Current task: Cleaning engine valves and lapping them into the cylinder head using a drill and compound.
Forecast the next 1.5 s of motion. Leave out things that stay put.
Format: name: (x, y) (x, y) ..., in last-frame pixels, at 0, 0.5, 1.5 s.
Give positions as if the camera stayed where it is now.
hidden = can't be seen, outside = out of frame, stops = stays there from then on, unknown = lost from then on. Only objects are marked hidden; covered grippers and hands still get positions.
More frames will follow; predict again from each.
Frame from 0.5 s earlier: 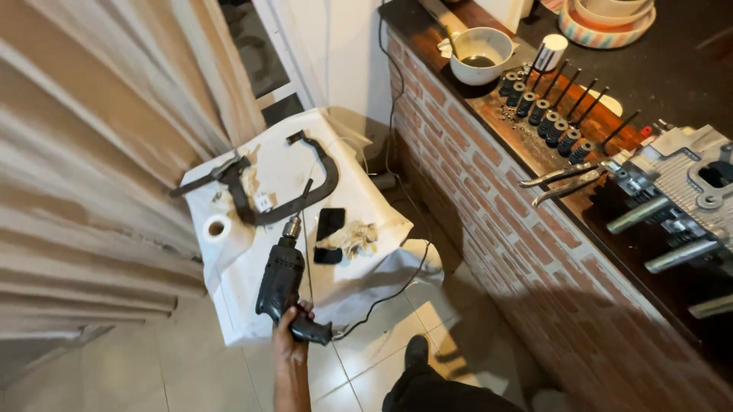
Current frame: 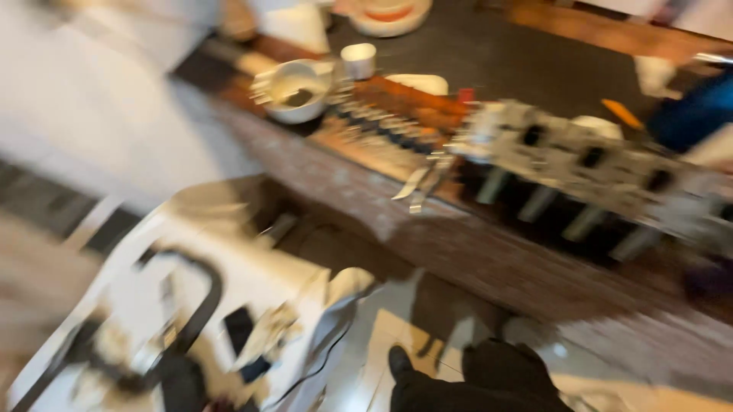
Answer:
metal engine cylinder head: (607, 175) (550, 192) (528, 192)

